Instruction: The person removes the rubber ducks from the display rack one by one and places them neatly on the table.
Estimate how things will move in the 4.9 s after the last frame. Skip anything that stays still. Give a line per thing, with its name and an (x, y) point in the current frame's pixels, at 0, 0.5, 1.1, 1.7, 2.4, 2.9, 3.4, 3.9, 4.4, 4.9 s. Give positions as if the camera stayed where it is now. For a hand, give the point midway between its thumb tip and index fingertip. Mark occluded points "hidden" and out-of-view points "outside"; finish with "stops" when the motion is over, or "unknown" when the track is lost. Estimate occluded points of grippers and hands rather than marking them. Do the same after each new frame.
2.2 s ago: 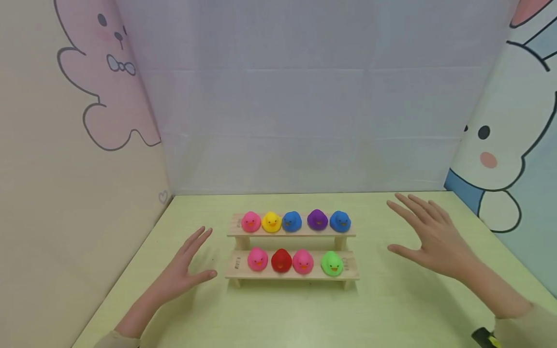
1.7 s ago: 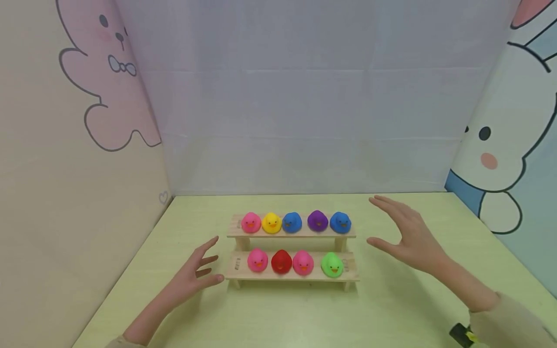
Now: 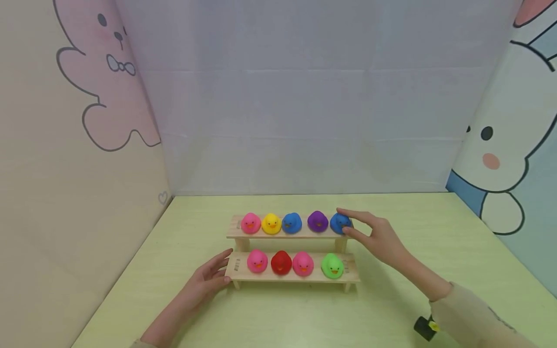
blue rubber duck: (340, 223) (345, 221) (359, 205) (363, 212) (364, 225) stops
right hand: (341, 221) (346, 217) (360, 202) (363, 210) (363, 223) (364, 223) (365, 219) (366, 213) (361, 206) (345, 209)

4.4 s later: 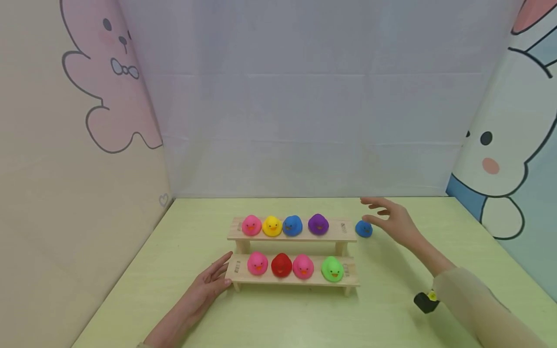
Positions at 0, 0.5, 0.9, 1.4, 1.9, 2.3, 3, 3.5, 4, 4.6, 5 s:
purple rubber duck: (319, 224) (319, 224) (319, 224) (318, 225) (318, 225) (324, 218) (344, 207) (361, 204) (377, 203) (387, 213) (386, 221)
right hand: (361, 208) (346, 211) (328, 220) (318, 223) (318, 223) (325, 218) (345, 208) (362, 204) (378, 202) (387, 213) (386, 219)

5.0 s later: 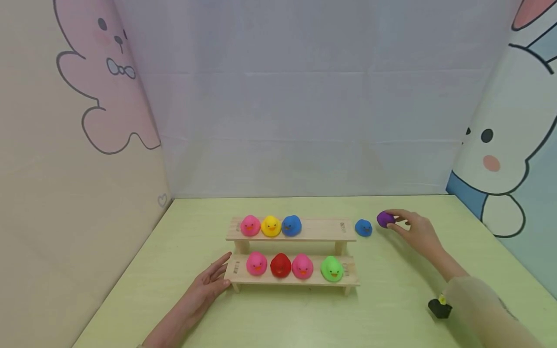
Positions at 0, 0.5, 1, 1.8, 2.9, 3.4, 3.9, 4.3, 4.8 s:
right hand: (386, 218) (386, 227) (386, 226) (388, 226) (388, 226) (387, 226) (389, 222) (384, 204) (360, 194)

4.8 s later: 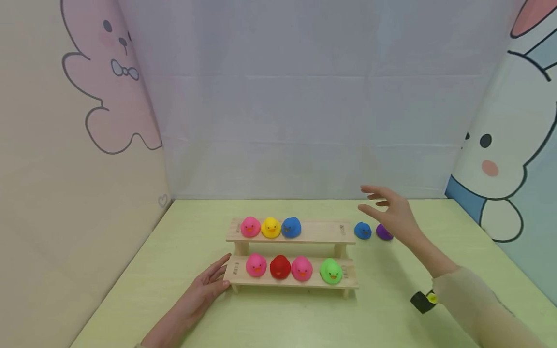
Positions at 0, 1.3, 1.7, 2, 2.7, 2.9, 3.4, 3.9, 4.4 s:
blue rubber duck: (292, 227) (292, 227) (291, 227) (292, 228) (297, 229) (296, 230) (297, 229) (313, 214) (345, 191)
right hand: (360, 196) (285, 227) (283, 227) (287, 227) (292, 229) (291, 230) (293, 228) (312, 213) (347, 191)

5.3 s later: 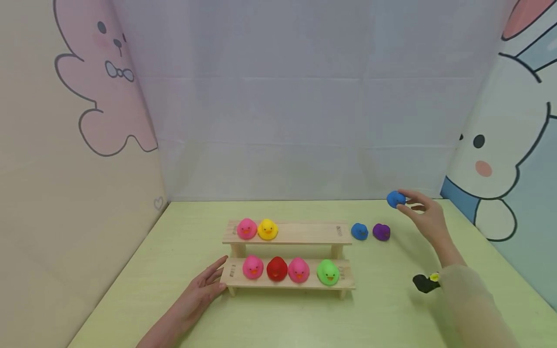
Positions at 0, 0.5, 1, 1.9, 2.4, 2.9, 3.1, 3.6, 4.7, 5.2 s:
blue rubber duck: (396, 199) (405, 212) (404, 227) stops
right hand: (398, 198) (408, 210) (408, 223) (407, 228) (407, 228) (406, 228) (405, 227) (406, 227) (395, 199) (368, 187)

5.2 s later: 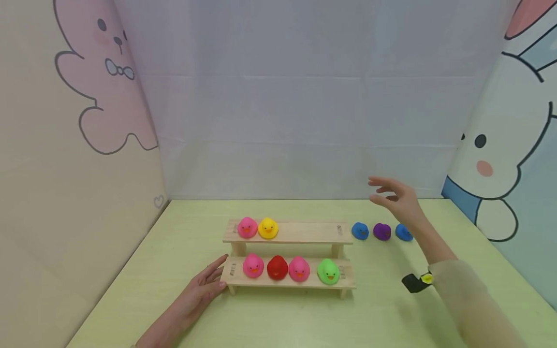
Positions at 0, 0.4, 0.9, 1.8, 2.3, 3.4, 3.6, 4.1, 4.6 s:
yellow rubber duck: (268, 228) (268, 228) (268, 228) (268, 228) (267, 228) (267, 228) (267, 228) (268, 228) (280, 216)
right hand: (370, 187) (340, 191) (305, 195) (268, 214) (265, 227) (265, 229) (266, 229) (266, 227) (279, 215)

